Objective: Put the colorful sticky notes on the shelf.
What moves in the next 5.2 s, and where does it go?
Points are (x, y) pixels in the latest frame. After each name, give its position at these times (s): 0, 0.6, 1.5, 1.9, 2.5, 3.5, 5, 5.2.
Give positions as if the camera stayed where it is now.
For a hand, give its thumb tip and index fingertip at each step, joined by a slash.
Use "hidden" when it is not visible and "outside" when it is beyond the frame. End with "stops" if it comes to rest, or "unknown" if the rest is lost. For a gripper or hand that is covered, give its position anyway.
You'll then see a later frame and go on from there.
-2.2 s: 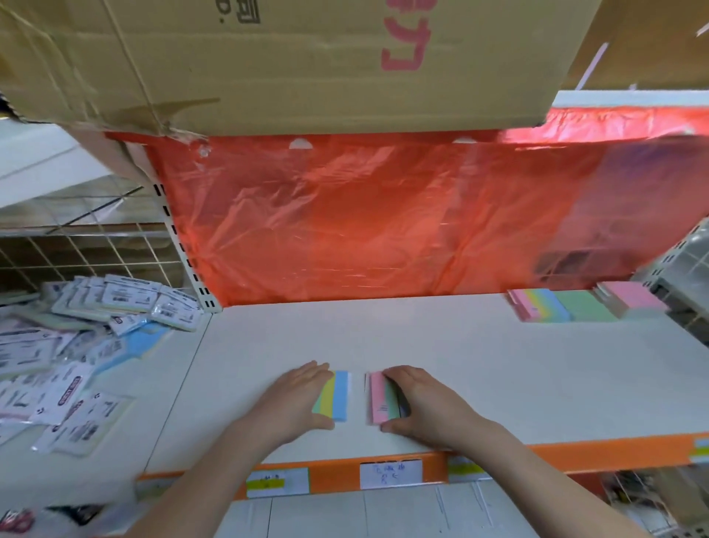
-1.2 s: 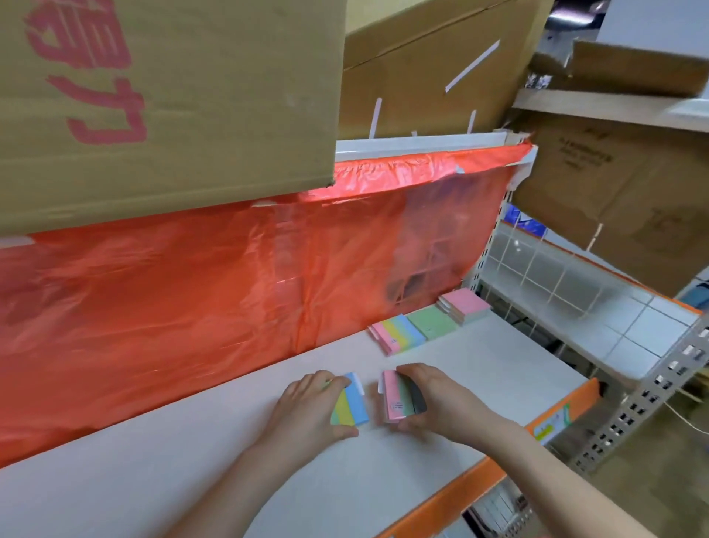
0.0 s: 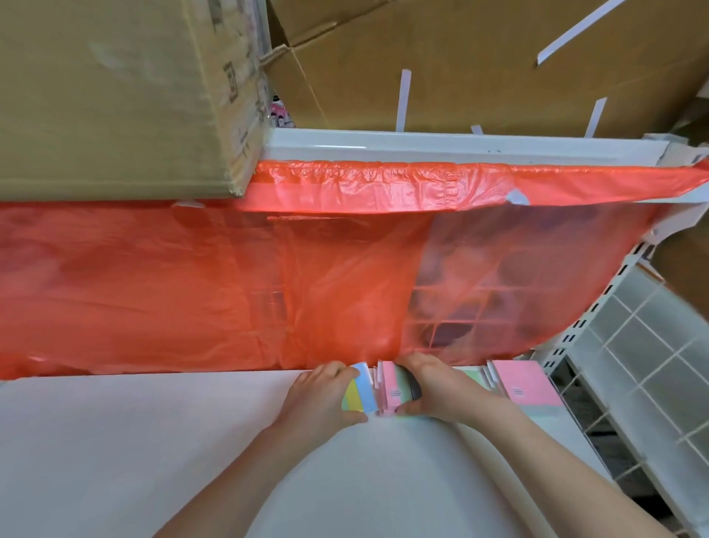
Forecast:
rainbow striped sticky note pad: (356, 389) (397, 380) (404, 383) (402, 384) (403, 384) (408, 382) (410, 381) (413, 380)
rainbow striped sticky note pad: (399, 386) (426, 388) hidden hidden hidden hidden hidden hidden
left hand: (370, 407)/(364, 359) (410, 397)/(408, 350) (391, 413)/(389, 391) (390, 417)/(396, 394) (388, 421)/(394, 400) (392, 415)/(397, 402) (398, 403)/(393, 395) (383, 408)/(380, 385)
right hand: (393, 411)/(390, 363) (450, 382)/(434, 365) (429, 404)/(430, 385) (430, 402)/(429, 389) (442, 403)/(436, 396) (480, 423)/(464, 389) (449, 405)/(444, 402) (452, 399)/(444, 396)

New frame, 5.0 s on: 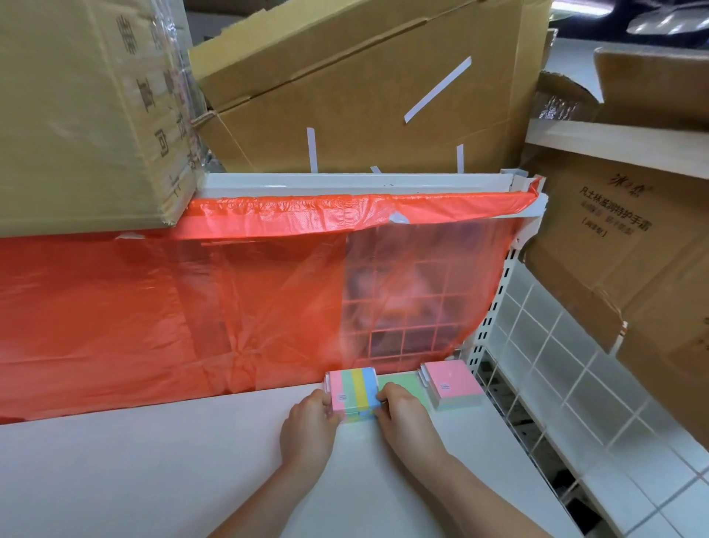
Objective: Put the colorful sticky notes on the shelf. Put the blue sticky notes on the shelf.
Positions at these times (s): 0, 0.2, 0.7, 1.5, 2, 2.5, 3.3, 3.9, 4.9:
left hand: (340, 409)/(335, 402) (326, 415)/(323, 395) (180, 464)/(196, 442) outside outside outside outside outside outside/(73, 489)
right hand: (384, 404)/(380, 403) (384, 397)/(379, 396) (245, 436)/(238, 424) outside outside outside outside outside outside/(121, 505)

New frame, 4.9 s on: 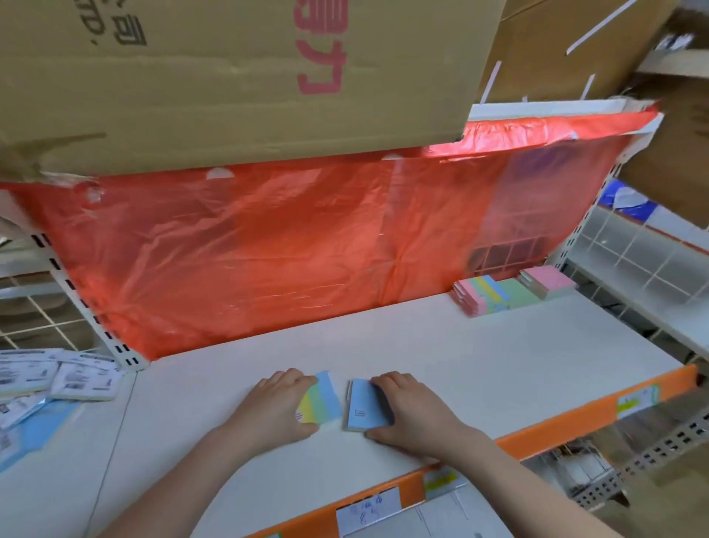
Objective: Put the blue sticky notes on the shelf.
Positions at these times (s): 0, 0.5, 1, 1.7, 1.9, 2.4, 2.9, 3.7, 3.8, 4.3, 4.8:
rainbow striped sticky note pad: (316, 400) (410, 343) (493, 312) (496, 285) (496, 285) (497, 283) (498, 280) (487, 284) stops
blue sticky note pad: (370, 405) (465, 352) (539, 319) (554, 319) (552, 322) (538, 324) (451, 326) (448, 305) stops
left hand: (320, 417)/(321, 369) (418, 359)/(417, 318) (500, 327)/(486, 292) (500, 297)/(493, 273) (498, 298)/(491, 274) (495, 290)/(485, 268) (445, 314)/(437, 313) (440, 319)/(440, 303) (445, 328)/(443, 309) (486, 303)/(470, 291) (486, 307)/(479, 292)
right hand: (365, 424)/(368, 373) (454, 368)/(462, 323) (538, 334)/(534, 295) (552, 334)/(539, 297) (551, 337)/(537, 299) (539, 338)/(519, 301) (465, 358)/(447, 328) (495, 296)/(487, 281) (494, 296)/(486, 282) (501, 298)/(493, 280) (511, 297)/(501, 283)

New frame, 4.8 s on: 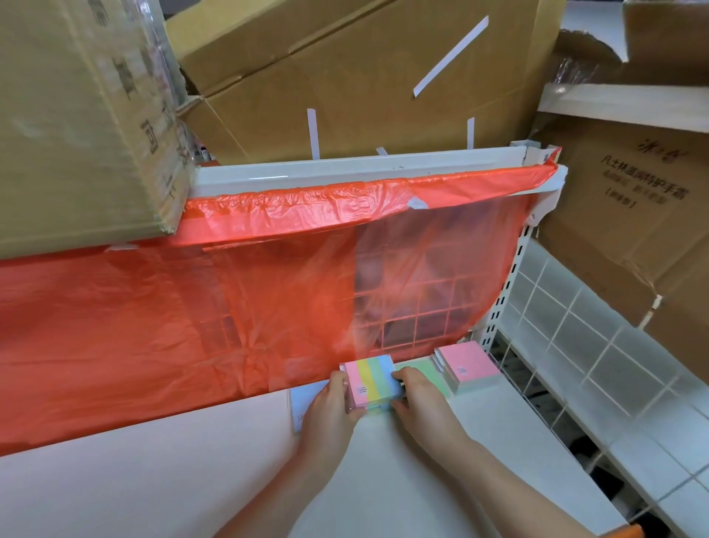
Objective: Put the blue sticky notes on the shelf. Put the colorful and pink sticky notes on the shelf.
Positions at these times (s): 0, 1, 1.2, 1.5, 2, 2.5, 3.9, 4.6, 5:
left hand: (364, 409)/(355, 388) (346, 403)/(336, 385) (301, 431)/(306, 410) (227, 474)/(240, 453) outside outside outside outside outside
right hand: (400, 395)/(394, 372) (406, 384)/(397, 369) (395, 390)/(380, 381) (306, 433)/(289, 425) outside outside outside outside outside

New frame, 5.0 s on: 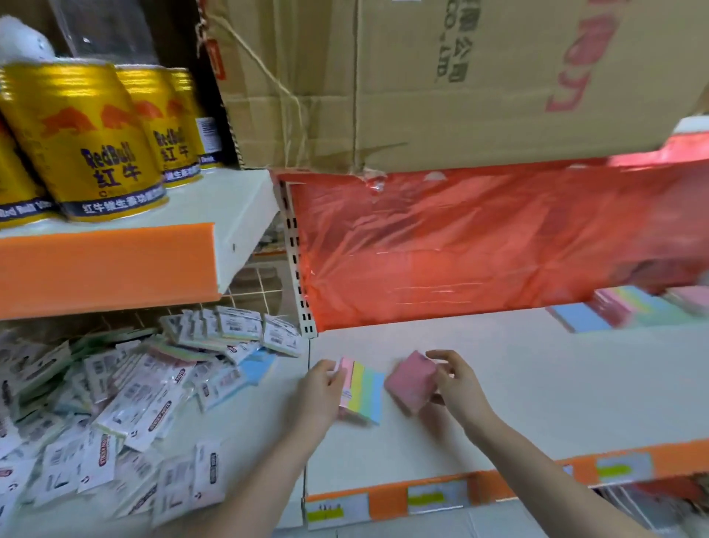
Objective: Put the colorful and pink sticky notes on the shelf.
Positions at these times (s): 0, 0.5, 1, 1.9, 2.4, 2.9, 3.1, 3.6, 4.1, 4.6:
rainbow striped sticky note pad: (359, 390) (469, 387) (470, 389) (536, 354) (635, 337) (672, 315) (672, 294) (647, 295) (651, 294) (643, 295)
pink sticky note pad: (413, 382) (541, 396) (546, 403) (598, 373) (703, 350) outside outside outside outside outside
left hand: (345, 369)/(344, 377) (449, 393)/(460, 389) (469, 396)/(459, 360) (547, 367)/(542, 331) (649, 351)/(631, 317) (684, 332)/(664, 297) (680, 309)/(661, 278) (657, 304)/(641, 280) (664, 306)/(646, 283) outside/(708, 274)
right hand: (438, 369)/(425, 357) (571, 410)/(554, 388) (543, 423)/(531, 373) (582, 389)/(586, 346) (689, 366)/(682, 328) outside outside outside outside outside

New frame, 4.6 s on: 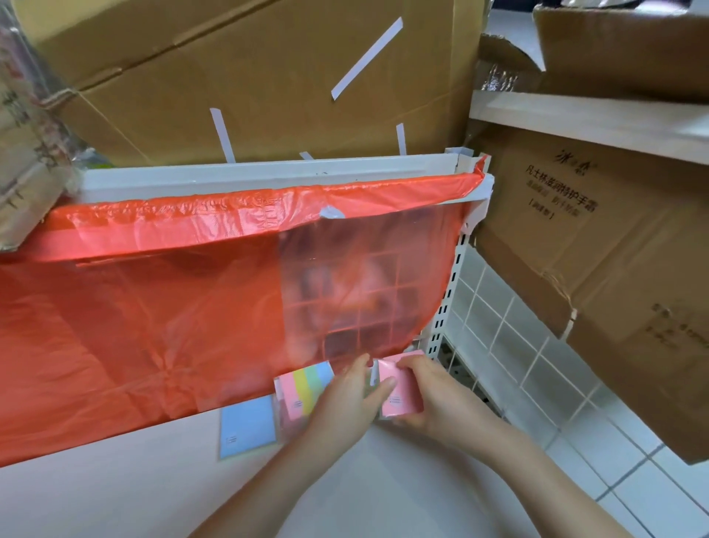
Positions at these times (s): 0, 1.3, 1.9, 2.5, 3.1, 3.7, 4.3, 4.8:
pink sticky note pad: (400, 387) (409, 366) (414, 366) (414, 366) (414, 366) (414, 366) hidden hidden
left hand: (393, 376)/(376, 357) (386, 385)/(398, 377) (310, 392)/(326, 370) (294, 426)/(296, 397) (296, 426)/(294, 394) (209, 535)/(228, 505) outside unknown
right hand: (385, 414)/(393, 363) (421, 397)/(404, 377) (393, 381)/(377, 367) (335, 404)/(326, 387) (334, 401)/(328, 383) (312, 486)/(296, 479) outside outside

